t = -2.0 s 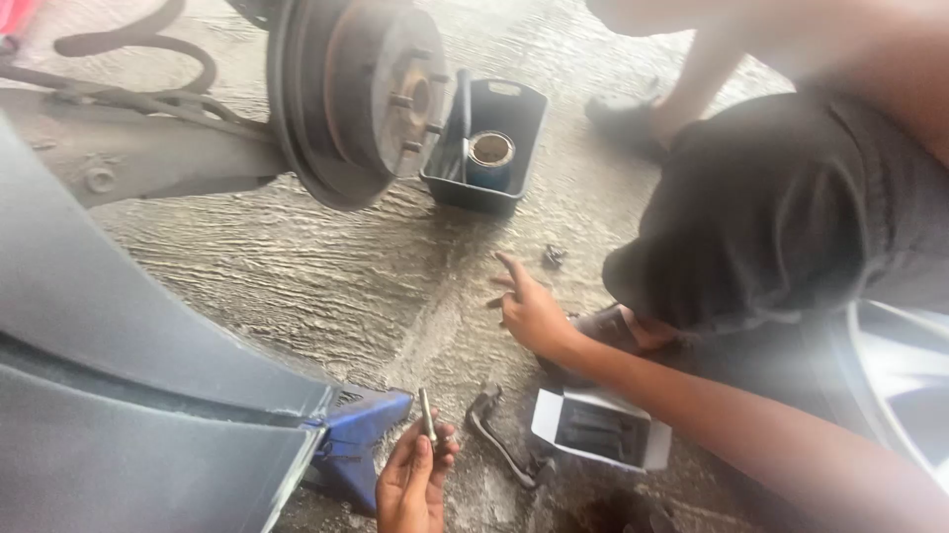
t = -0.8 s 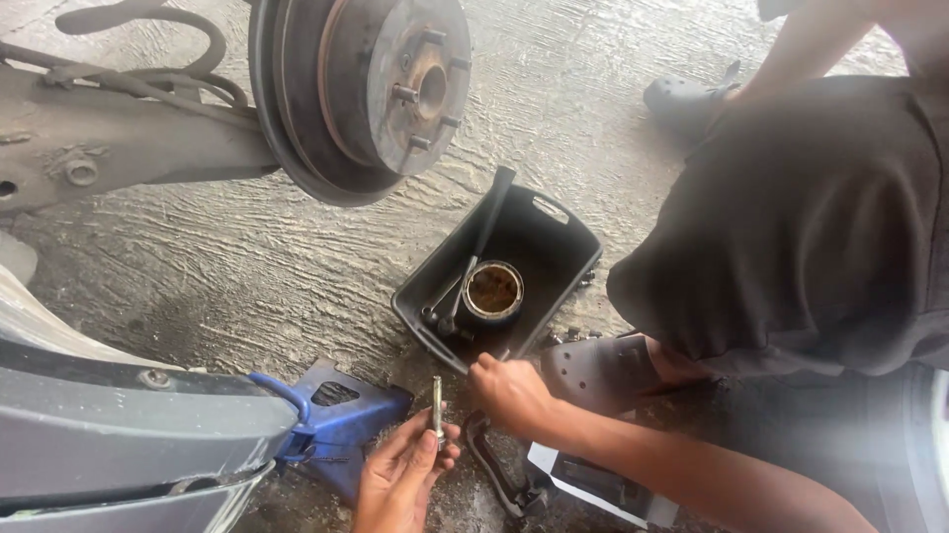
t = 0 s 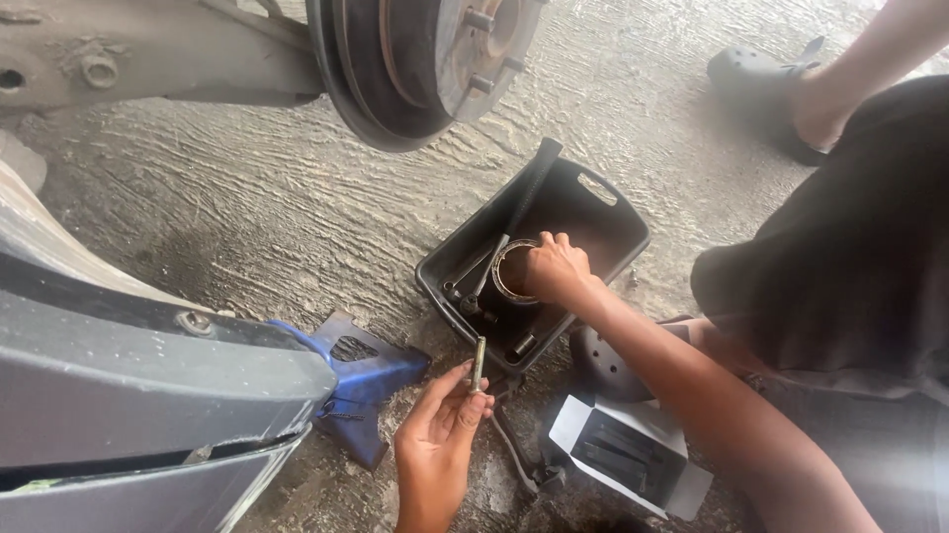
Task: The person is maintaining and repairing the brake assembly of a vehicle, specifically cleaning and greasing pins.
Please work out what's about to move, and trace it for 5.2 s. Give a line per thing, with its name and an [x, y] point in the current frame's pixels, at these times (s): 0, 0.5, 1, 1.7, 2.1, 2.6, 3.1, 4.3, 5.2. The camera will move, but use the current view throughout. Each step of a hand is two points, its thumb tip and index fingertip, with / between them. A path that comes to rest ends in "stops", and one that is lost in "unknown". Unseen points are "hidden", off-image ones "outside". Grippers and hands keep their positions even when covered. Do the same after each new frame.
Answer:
metal caliper slide pin: [479, 367] [465, 382] [469, 378] [470, 359] [471, 362] [478, 355] [483, 343] [484, 349] [481, 416]
left hand: [481, 402]/[468, 365] [461, 409]/[458, 382] [462, 402]/[470, 379] [464, 383]/[475, 361] [467, 385]/[478, 363] [473, 378]/[485, 358] [475, 365]/[490, 347] [481, 376]/[492, 358] [469, 448]/[481, 419]
right hand: [536, 276]/[541, 271] [542, 285]/[534, 277] [543, 283]/[535, 277] [545, 288]/[537, 280] [544, 277]/[535, 269] [545, 275]/[540, 274] [548, 273]/[539, 278] [557, 292]/[534, 296] [523, 445]/[486, 431]

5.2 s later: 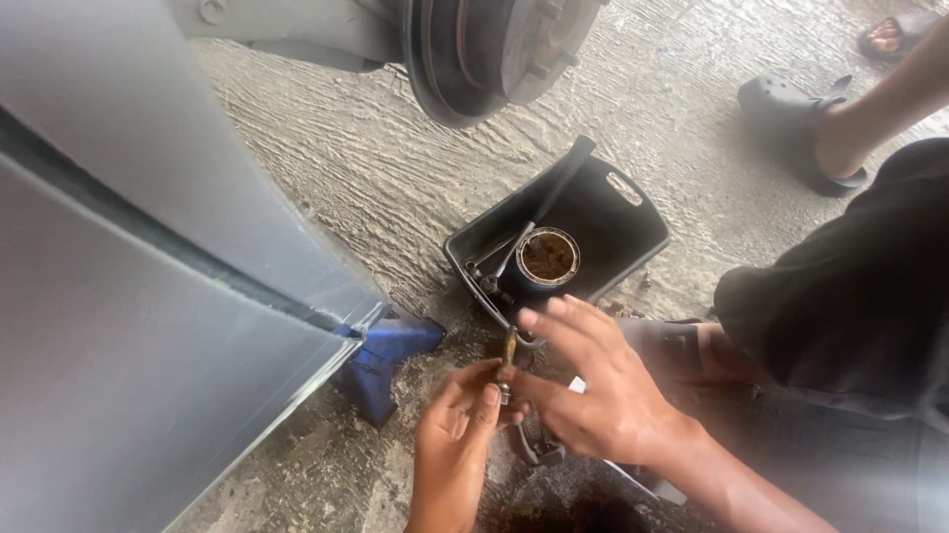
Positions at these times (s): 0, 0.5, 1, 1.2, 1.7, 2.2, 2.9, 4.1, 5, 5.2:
metal caliper slide pin: [507, 364] [507, 395] [504, 416] [491, 419] [505, 425] [514, 416] [581, 384] [581, 351] [554, 377] [550, 380]
left hand: [495, 390]/[506, 369] [496, 425]/[455, 367] [492, 442]/[486, 408] [488, 432]/[495, 419] [465, 418]/[489, 450] [469, 406]/[494, 456] [581, 401]/[573, 387] [567, 349]/[561, 337] [530, 371]/[542, 386] [521, 373]/[537, 391]
right hand: [548, 387]/[521, 364] [541, 404]/[505, 386] [537, 427]/[522, 401] [518, 440]/[505, 419] [517, 429]/[518, 411] [548, 411]/[538, 395] [602, 401]/[593, 371] [587, 367]/[585, 341] [577, 388]/[569, 364] [577, 389]/[565, 369]

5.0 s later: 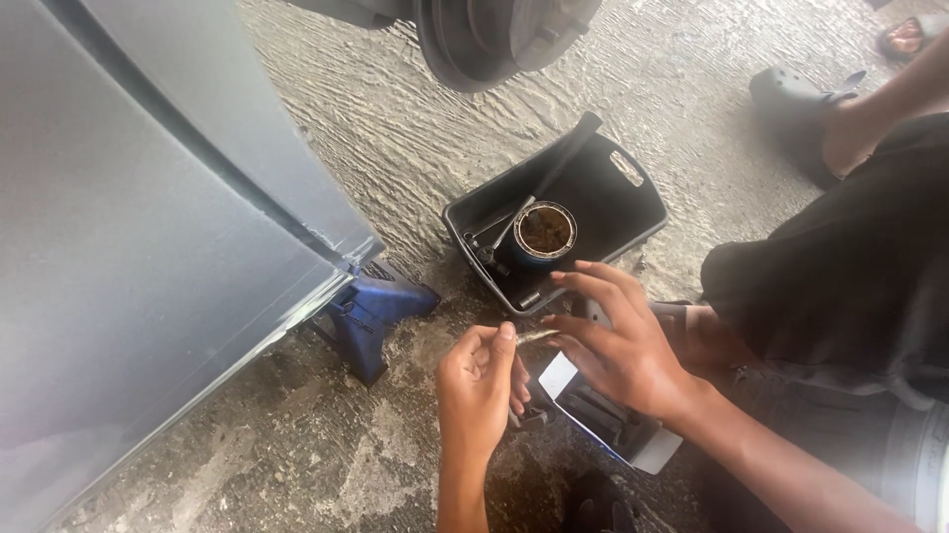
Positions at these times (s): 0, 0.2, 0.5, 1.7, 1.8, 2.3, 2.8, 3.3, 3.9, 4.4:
left hand: [510, 327]/[521, 345] [502, 329]/[516, 349] [507, 336]/[519, 341] [517, 348]/[517, 335] [526, 352]/[523, 336] [532, 355]/[534, 349] [534, 352]/[536, 353] [535, 361]/[529, 335] [532, 351]/[523, 330] [514, 349]/[513, 325]
right hand: [554, 347]/[548, 321] [554, 347]/[544, 325] [557, 348]/[554, 319] [556, 346]/[560, 337] [551, 352]/[551, 338] [540, 374]/[541, 359] [553, 364]/[548, 341] [546, 374]/[541, 349] [547, 367]/[540, 341] [552, 363]/[552, 341]

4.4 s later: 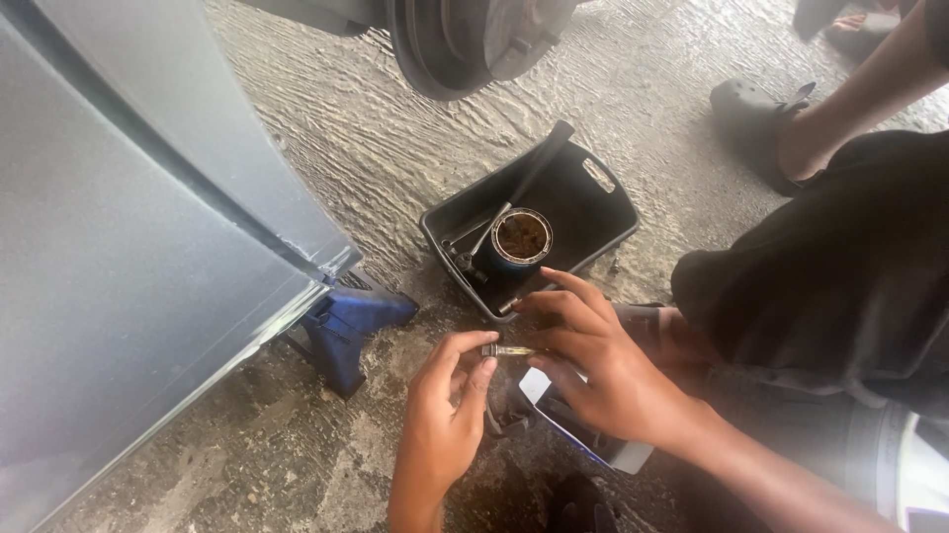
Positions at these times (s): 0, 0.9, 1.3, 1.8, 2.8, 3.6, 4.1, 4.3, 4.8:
left hand: [493, 357]/[492, 332] [485, 355]/[492, 339] [478, 350]/[478, 341] [488, 351]/[480, 341] [484, 340]/[487, 347] [484, 332]/[478, 372] [496, 358]/[494, 338] [487, 349]/[487, 362] [486, 350]/[482, 338]
right hand: [531, 369]/[532, 347] [530, 366]/[524, 342] [529, 367]/[523, 346] [522, 361]/[528, 346] [520, 364]/[513, 340] [520, 364]/[518, 343] stops

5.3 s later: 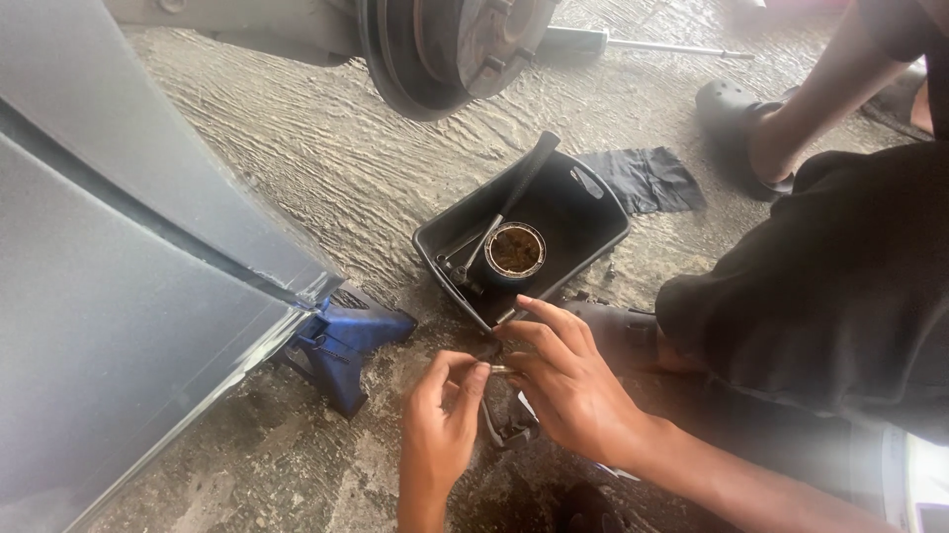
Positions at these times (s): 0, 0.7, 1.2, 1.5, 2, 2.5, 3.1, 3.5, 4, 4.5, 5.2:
metal caliper slide pin: [498, 369] [501, 370] [502, 373] [504, 371] [503, 373] [500, 374] [452, 370] [436, 373] [448, 361] [449, 357] [464, 339]
dark gray rag: [645, 179] [645, 179] [645, 179] [645, 179] [645, 179] [645, 179] [645, 179] [645, 179] [645, 179] [640, 176] [636, 151]
left hand: [486, 369]/[484, 364] [500, 376]/[496, 357] [497, 378]/[495, 358] [497, 379]/[496, 357] [497, 373]/[494, 364] [482, 369]/[480, 373] [424, 371]/[436, 376] [405, 374]/[421, 386] [417, 360]/[431, 374] [413, 346]/[429, 366] [421, 330]/[450, 352]
right hand: [514, 387]/[508, 364] [518, 387]/[510, 362] [517, 389]/[509, 366] [519, 388]/[509, 365] [516, 392]/[508, 367] [519, 391]/[512, 368] [522, 378]/[515, 362] [518, 373]/[524, 364] [586, 168]/[593, 168] [614, 205]/[636, 190] [673, 117]/[656, 135]

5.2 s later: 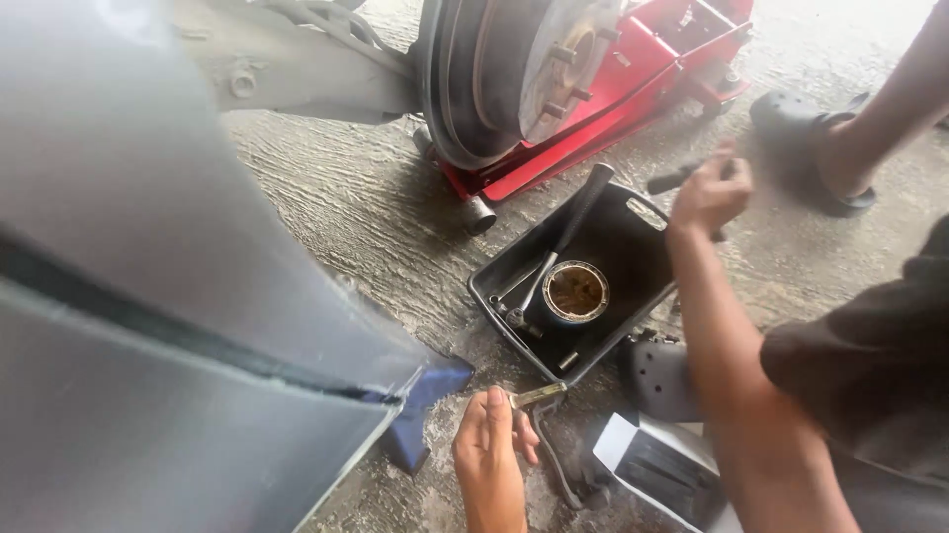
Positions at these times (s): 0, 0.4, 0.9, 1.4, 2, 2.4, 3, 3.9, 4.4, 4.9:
metal caliper slide pin: [534, 395] [530, 393] [576, 415] [606, 410] [636, 409] [622, 429] [602, 458] [620, 500] outside outside
dark gray rag: [688, 184] [608, 406] [611, 328] stops
metal brake caliper bracket: [555, 462] [555, 462] [555, 462] [555, 462] [555, 462] [539, 448] [510, 478] outside outside outside
left hand: [489, 389]/[519, 409] [494, 397]/[513, 395] [545, 416]/[554, 403] [581, 424]/[595, 422] [632, 444]/[653, 445] [535, 411]/[496, 399] [472, 449]/[463, 438] [478, 488]/[501, 504] [504, 503]/[548, 523] [526, 498]/[564, 532]
right hand: [720, 145]/[701, 163] [613, 360]/[600, 340] [615, 425]/[601, 405] [628, 448]/[633, 391] [655, 443]/[642, 425] [647, 441]/[638, 453] [630, 465]/[613, 449] [661, 507]/[667, 472] outside outside

